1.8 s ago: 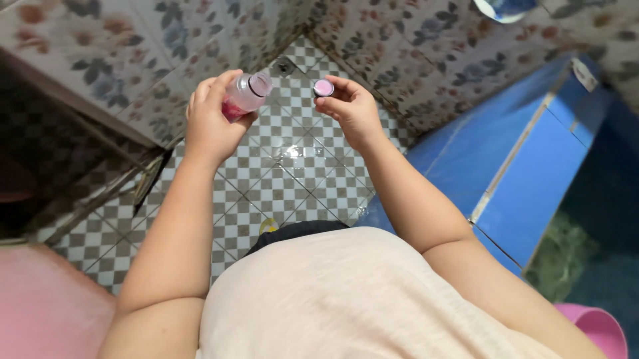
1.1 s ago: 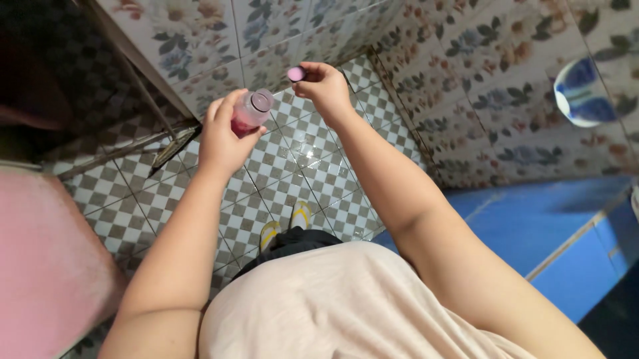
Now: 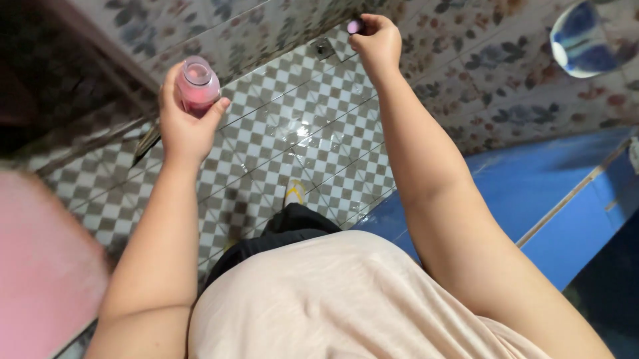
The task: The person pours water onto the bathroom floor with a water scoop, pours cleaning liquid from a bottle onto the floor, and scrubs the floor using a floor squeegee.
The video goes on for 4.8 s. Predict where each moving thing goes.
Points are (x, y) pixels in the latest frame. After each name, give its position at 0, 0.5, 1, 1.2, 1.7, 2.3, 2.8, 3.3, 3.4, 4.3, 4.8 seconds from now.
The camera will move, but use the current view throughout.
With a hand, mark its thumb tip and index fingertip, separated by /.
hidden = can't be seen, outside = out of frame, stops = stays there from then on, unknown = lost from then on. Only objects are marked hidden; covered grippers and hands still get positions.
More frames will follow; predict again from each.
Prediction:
clear plastic bottle of pink cleaner: (198, 86) (21, 240) (22, 291) (73, 275) (206, 256) (206, 288) (138, 328) (104, 335) (102, 335) (89, 327) (89, 328)
small black bottle cap: (354, 27) (158, 123) (145, 142) (208, 143) (342, 147) (276, 221) (203, 287) (179, 296) (177, 296) (185, 294) (186, 293)
left hand: (228, 101)/(187, 64) (68, 237)/outside (69, 283)/outside (112, 272)/(53, 266) (229, 261)/(189, 242) (226, 294)/(188, 279) (158, 331)/(124, 321) (120, 341)/(99, 323) (115, 340)/(95, 323) (92, 330)/(105, 307) (102, 327)/(109, 309)
right hand: (351, 36)/(362, 14) (159, 135)/(154, 110) (157, 146)/(138, 129) (248, 131)/(235, 110) (344, 156)/(344, 137) (282, 236)/(275, 206) (214, 302)/(199, 271) (188, 311)/(173, 279) (187, 311)/(173, 279) (193, 309)/(179, 277) (195, 311)/(179, 276)

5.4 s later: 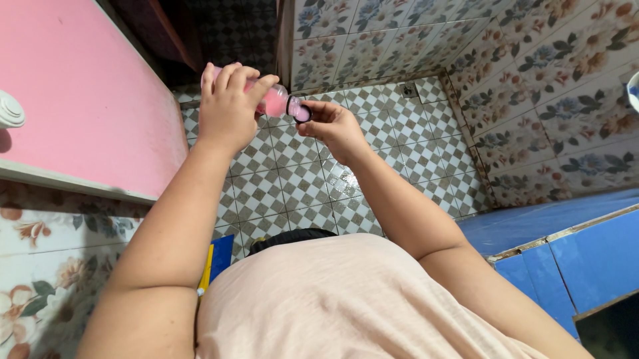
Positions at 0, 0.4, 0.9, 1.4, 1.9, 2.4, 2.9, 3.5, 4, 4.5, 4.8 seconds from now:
clear plastic bottle of pink cleaner: (259, 93) (245, 104) (163, 115) (102, 138) (120, 139) (196, 114) (249, 103) (288, 99) (292, 88) (292, 82) (293, 81)
small black bottle cap: (303, 114) (294, 114) (232, 108) (151, 81) (183, 73) (275, 71) (316, 96) (324, 113) (331, 110) stops
left hand: (254, 103)/(273, 80) (249, 126)/(245, 86) (183, 133)/(150, 97) (126, 148)/(86, 120) (140, 151)/(105, 124) (212, 130)/(188, 98) (261, 121)/(244, 84) (283, 114)/(293, 83) (287, 101)/(306, 76) (289, 93)/(310, 74) (289, 90)/(312, 73)
right hand: (305, 125)/(301, 104) (297, 124)/(294, 103) (235, 119)/(232, 97) (151, 87)/(145, 68) (188, 77)/(177, 59) (282, 82)/(275, 64) (314, 106)/(318, 90) (325, 124)/(326, 106) (330, 121)/(331, 103) stops

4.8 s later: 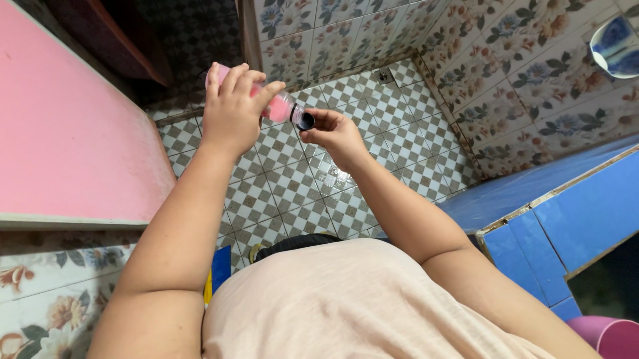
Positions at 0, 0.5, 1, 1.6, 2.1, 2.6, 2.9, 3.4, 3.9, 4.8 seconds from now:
clear plastic bottle of pink cleaner: (259, 96) (258, 93) (258, 91) (275, 104) (267, 123) (239, 170) (236, 181) (185, 267) (188, 306) outside
small black bottle cap: (305, 121) (305, 122) (303, 124) (310, 122) (307, 127) (294, 139) (297, 150) (238, 206) (281, 203) (332, 265)
left hand: (257, 105)/(278, 85) (260, 104)/(281, 84) (261, 102)/(281, 82) (270, 121)/(282, 87) (273, 146)/(268, 106) (258, 180)/(227, 153) (256, 190)/(225, 163) (211, 271)/(170, 255) (215, 308)/(173, 297) outside
right hand: (306, 134)/(305, 113) (307, 133)/(305, 113) (305, 134)/(303, 115) (310, 133)/(309, 113) (310, 137)/(308, 118) (297, 150)/(294, 131) (299, 161)/(297, 140) (240, 219)/(240, 197) (281, 213)/(283, 193) (335, 269)/(332, 258)

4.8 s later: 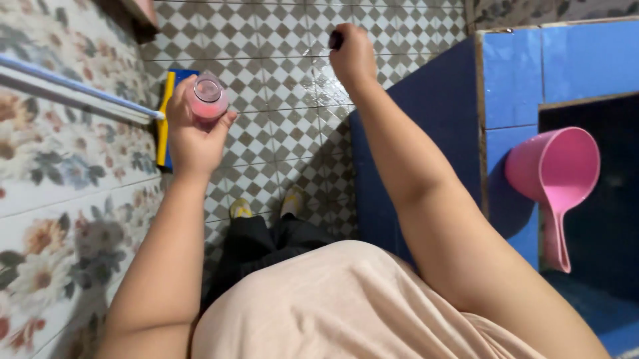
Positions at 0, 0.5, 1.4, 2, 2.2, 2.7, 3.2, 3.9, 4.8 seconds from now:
clear plastic bottle of pink cleaner: (207, 101) (145, 116) (252, 97) (316, 93) (325, 83) (343, 60) (353, 55) (364, 53) (367, 46)
small black bottle cap: (336, 40) (249, 44) (351, 81) (358, 103) (367, 108) (384, 107) (389, 108) stops
left hand: (233, 114)/(201, 80) (179, 125)/(126, 97) (271, 113)/(244, 67) (313, 109)/(324, 69) (318, 96)/(348, 63) (337, 79)/(374, 54) (351, 72)/(389, 50) (364, 71)/(403, 51) (366, 62)/(408, 46)
right hand: (338, 47)/(338, 30) (257, 48)/(249, 33) (347, 96)/(356, 72) (357, 120)/(358, 90) (365, 124)/(366, 94) (383, 123)/(384, 92) (388, 125)/(389, 94) (394, 127)/(395, 97) (395, 125)/(396, 95)

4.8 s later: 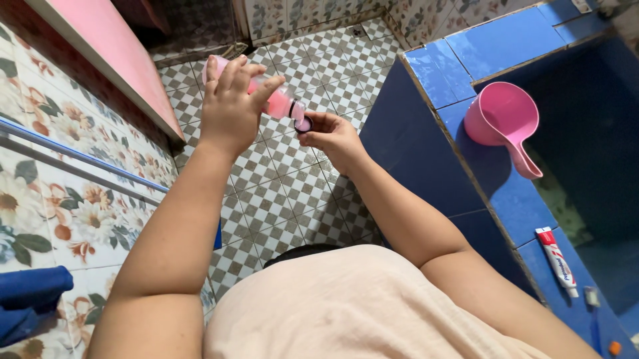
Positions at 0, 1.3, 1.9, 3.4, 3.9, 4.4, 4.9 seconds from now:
clear plastic bottle of pink cleaner: (257, 88) (201, 132) (181, 299) (218, 218) (251, 137) (235, 100) (215, 74)
small black bottle cap: (303, 125) (289, 89) (231, 142) (271, 102) (274, 99) (270, 94) (259, 82)
left hand: (263, 98)/(280, 79) (228, 141)/(180, 119) (209, 282)/(156, 307) (239, 213)/(200, 213) (266, 148)/(236, 123) (239, 114)/(230, 79) (216, 83)/(220, 55)
right hand: (306, 134)/(303, 116) (289, 102)/(284, 84) (236, 147)/(226, 137) (272, 114)/(270, 94) (281, 107)/(272, 94) (277, 103)/(267, 90) (265, 90)/(258, 77)

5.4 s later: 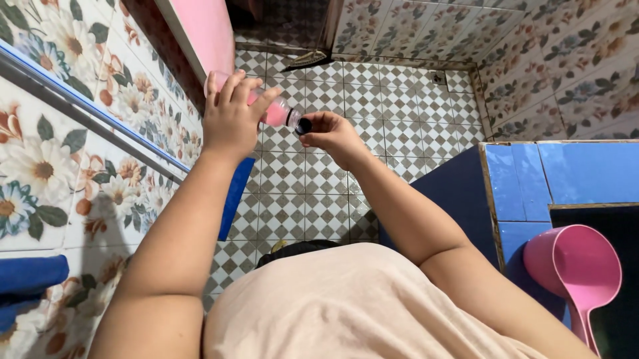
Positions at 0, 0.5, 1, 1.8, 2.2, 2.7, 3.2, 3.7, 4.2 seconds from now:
clear plastic bottle of pink cleaner: (258, 102) (253, 99) (255, 97) (277, 82) (309, 90) (300, 97) (298, 96) (306, 88) (307, 83)
small black bottle cap: (304, 126) (299, 126) (296, 123) (317, 110) (349, 101) (370, 66) (380, 27) (357, 58) (355, 32)
left hand: (259, 107)/(277, 89) (254, 104)/(271, 89) (255, 105)/(272, 88) (273, 88)/(295, 72) (307, 106)/(314, 74) (302, 114)/(297, 81) (301, 111)/(295, 80) (315, 103)/(299, 72) (314, 102)/(305, 68)
right hand: (305, 137)/(303, 120) (300, 137)/(299, 121) (297, 134)/(297, 117) (317, 121)/(317, 104) (348, 111)/(351, 96) (364, 76)/(372, 64) (380, 28)/(386, 26) (353, 68)/(356, 49) (349, 42)/(358, 21)

